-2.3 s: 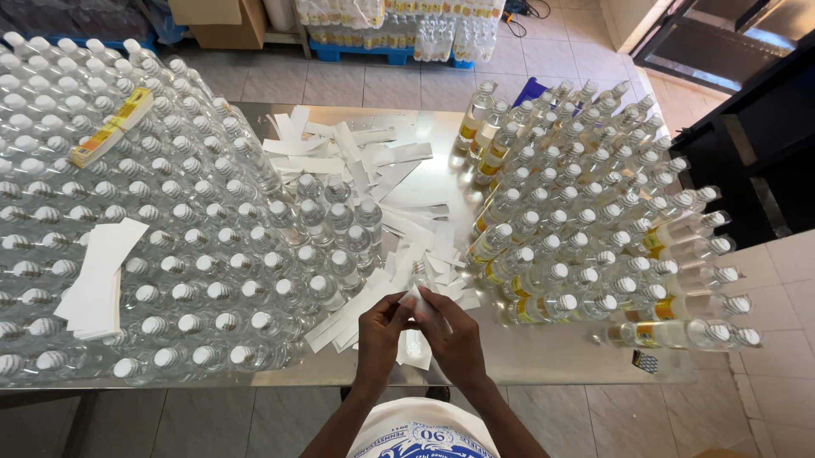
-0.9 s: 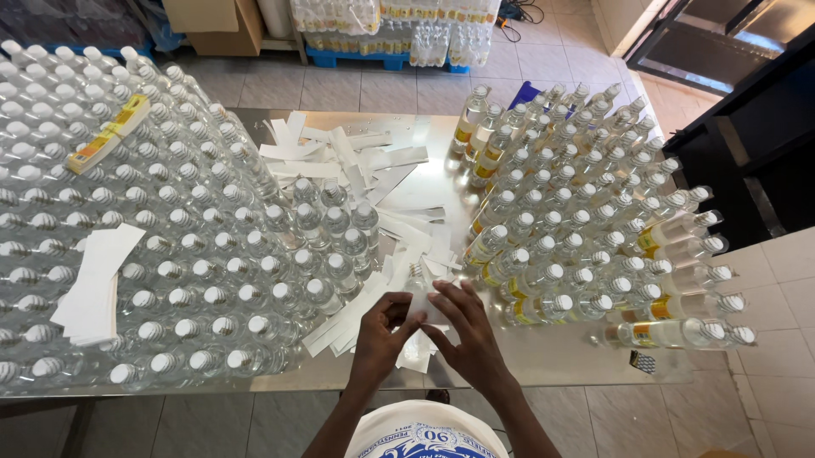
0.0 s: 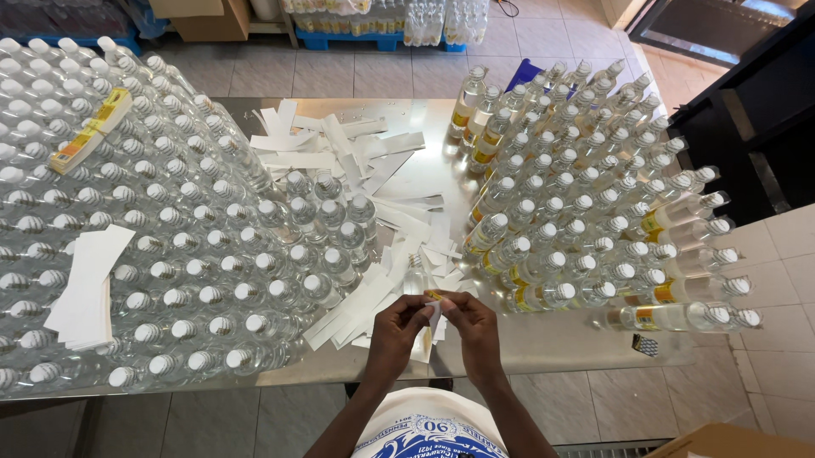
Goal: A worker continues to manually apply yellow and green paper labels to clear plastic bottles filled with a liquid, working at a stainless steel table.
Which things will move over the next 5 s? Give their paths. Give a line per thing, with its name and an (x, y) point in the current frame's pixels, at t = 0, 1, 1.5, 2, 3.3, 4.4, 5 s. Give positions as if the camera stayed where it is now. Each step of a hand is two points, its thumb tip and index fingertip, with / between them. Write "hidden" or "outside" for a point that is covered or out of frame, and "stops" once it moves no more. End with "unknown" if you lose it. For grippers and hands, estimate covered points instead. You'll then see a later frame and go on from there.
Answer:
yellow and green label: (433, 303) (434, 306) (438, 330) (414, 311) (393, 286) (415, 324) (412, 323)
white backing paper strip: (436, 318) (431, 308) (423, 309) (417, 310) hidden hidden hidden
left hand: (430, 309)/(433, 304) (402, 289)/(398, 275) (425, 303)/(444, 290) (369, 303)/(376, 294) (391, 296)/(387, 293) (413, 325)/(402, 334) (415, 328)/(403, 332)
right hand: (442, 304)/(433, 298) (454, 291)/(448, 289) (436, 312)/(428, 309) (463, 307)/(457, 305) (424, 331)/(416, 320) (424, 326)/(434, 333) (420, 326)/(433, 324)

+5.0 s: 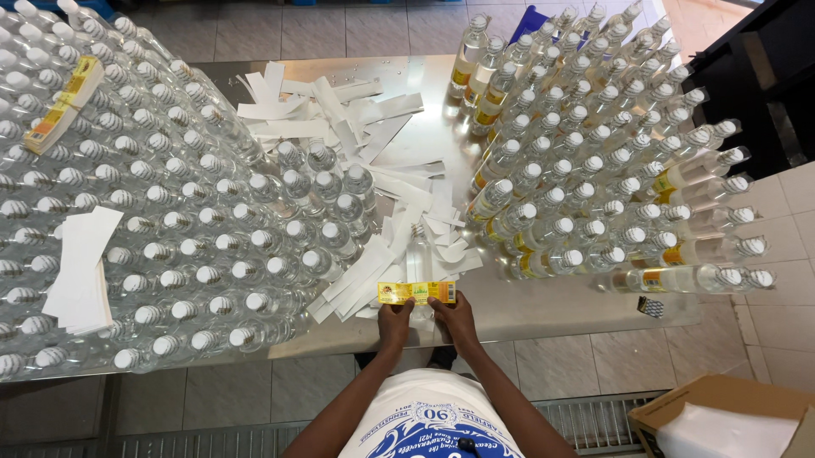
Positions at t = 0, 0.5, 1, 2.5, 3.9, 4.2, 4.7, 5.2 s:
clear plastic bottle with white cap: (419, 268) (436, 251) (447, 267) (504, 335) (566, 283) stops
clear plastic bottle with white cap: (320, 267) (320, 267) (320, 267) (320, 267) (320, 267) (320, 267) (371, 262) (410, 283)
yellow and green label: (416, 293) (419, 288) (452, 291) hidden (548, 286) stops
yellow and green label: hidden hidden hidden hidden hidden hidden (59, 271) (29, 245)
left hand: (419, 297)/(407, 301) (422, 295)/(415, 280) (437, 312)/(419, 272) (494, 357)/(496, 309) (101, 276)/(63, 274) (91, 280)/(54, 276) (47, 285)/(40, 283) (11, 281)/(11, 285)
right hand: (424, 296)/(437, 293) (439, 298)/(438, 274) (450, 306)/(462, 264) (474, 345)/(500, 304) (367, 286)/(373, 259) (330, 280)/(345, 248) (348, 280)/(382, 257) (399, 272)/(429, 259)

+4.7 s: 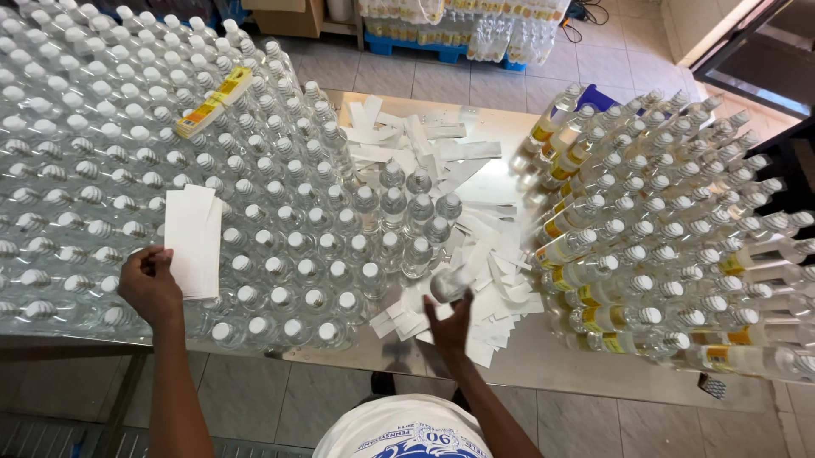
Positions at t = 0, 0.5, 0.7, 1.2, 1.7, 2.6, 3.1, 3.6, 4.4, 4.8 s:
clear plastic bottle with white cap: (450, 285) (476, 314) (515, 316) stops
yellow and green label: (178, 242) (173, 213) (288, 221) (504, 304) (541, 343) (520, 345) (539, 341) (548, 324) (534, 307) (536, 301)
left hand: (166, 252)/(162, 249) (152, 240)/(151, 244) (260, 247)/(254, 242) (514, 312)/(505, 280) (526, 306)/(517, 294) (531, 320)/(521, 296) (527, 311)/(525, 311) (539, 312)/(539, 310) (479, 290)/(473, 288) (488, 304)/(478, 298)
right hand: (424, 299)/(458, 282) (467, 301)/(493, 295) (488, 298)/(488, 288) (509, 321)/(519, 293) (536, 322)/(543, 299) (556, 315)/(547, 312) (557, 311)/(566, 299) (536, 328)/(540, 303) (580, 341)/(581, 315) (591, 326)/(590, 317)

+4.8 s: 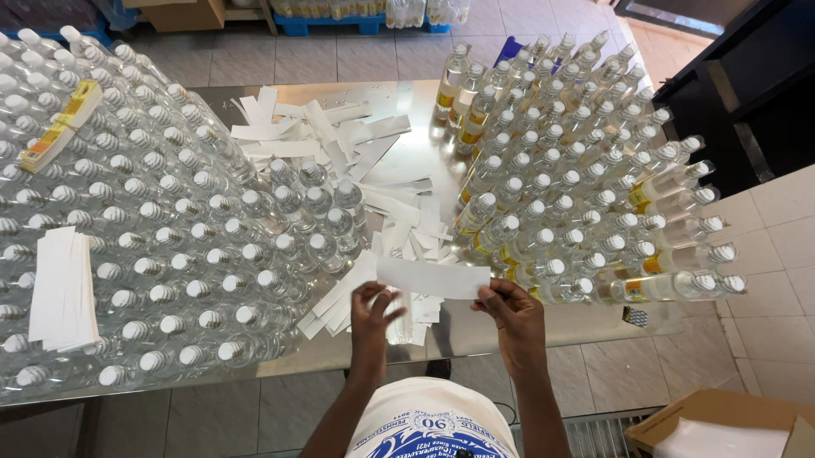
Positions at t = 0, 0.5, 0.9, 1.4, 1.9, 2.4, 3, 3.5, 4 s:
yellow and green label: (433, 279) (454, 305) (442, 332) (440, 319) (428, 309) (429, 296) (433, 294) (443, 288) (432, 324)
left hand: (386, 292)/(380, 286) (458, 317)/(456, 283) (444, 302)/(455, 289) (435, 299)/(444, 288) (411, 292)/(411, 291) (419, 296)/(416, 276) (418, 284)/(427, 287) (442, 297)/(444, 289) (419, 338)/(446, 322)
right hand: (485, 294)/(486, 285) (460, 301)/(454, 300) (458, 306)/(452, 302) (448, 304)/(445, 299) (449, 303)/(446, 299) (459, 289)/(444, 283) (485, 284)/(439, 286) (454, 284)/(445, 291) (445, 286)/(443, 300)

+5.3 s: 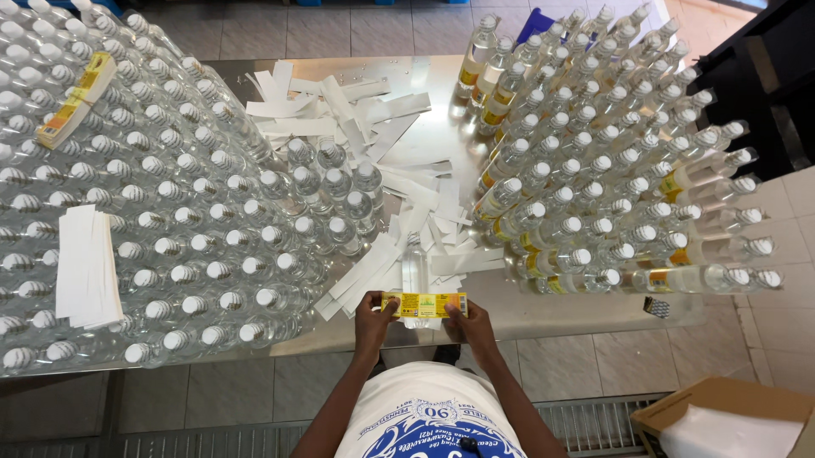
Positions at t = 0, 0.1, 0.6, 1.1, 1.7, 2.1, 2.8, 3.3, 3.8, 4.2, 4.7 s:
clear plastic bottle with white cap: (415, 277) (415, 277) (415, 277) (415, 277) (412, 281) (407, 280) (418, 273) (487, 278) (545, 318) (619, 315) (596, 288)
yellow and green label: (424, 305) (424, 304) (419, 304) (419, 304) (418, 305) (409, 296) (413, 298) (460, 307) (511, 333) (583, 314) (569, 301)
left hand: (396, 298)/(389, 296) (395, 299)/(387, 297) (390, 300)/(376, 287) (392, 300)/(379, 285) (398, 301)/(380, 287) (396, 297)/(380, 286) (405, 293)/(386, 278) (455, 330)/(449, 286) (512, 345)/(514, 310) (471, 331)/(473, 303) (398, 368)/(403, 382)
right hand: (443, 306)/(445, 308) (442, 303)/(446, 309) (438, 301)/(442, 301) (437, 302)/(441, 302) (436, 303)/(439, 303) (426, 299)/(438, 290) (418, 302)/(422, 281) (450, 317)/(464, 281) (502, 341)/(530, 320) (578, 324)/(619, 315) (605, 288)/(624, 276)

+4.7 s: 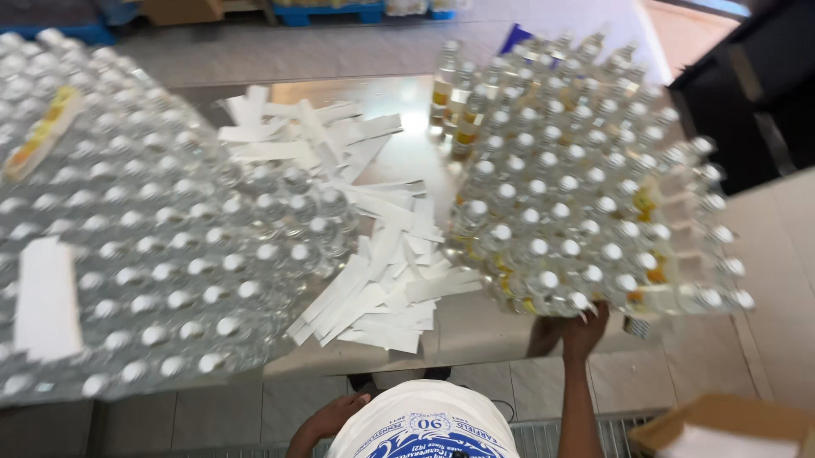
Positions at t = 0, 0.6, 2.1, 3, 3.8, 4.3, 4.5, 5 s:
clear plastic bottle with white cap: (567, 309) (543, 313) stops
clear plastic bottle with white cap: (336, 207) (336, 207) (395, 306) (379, 295) stops
yellow and green label: (542, 324) (527, 310) stops
yellow and green label: hidden hidden (248, 332) (402, 341) (401, 313) (400, 307) (418, 330) (419, 329)
left hand: (371, 395)/(378, 408) (77, 345)/(76, 337) (202, 311)/(196, 293) (401, 308)/(437, 313) (392, 310)/(396, 303) (396, 307)/(399, 301) (408, 316)/(411, 311) (414, 324)/(418, 319)
right hand: (581, 307)/(600, 295) (438, 327)/(439, 321) (378, 293)/(398, 287) (432, 286)/(433, 294) (401, 322)/(404, 294) (404, 322)/(406, 299) (427, 309)/(418, 306) (430, 317)/(429, 318)

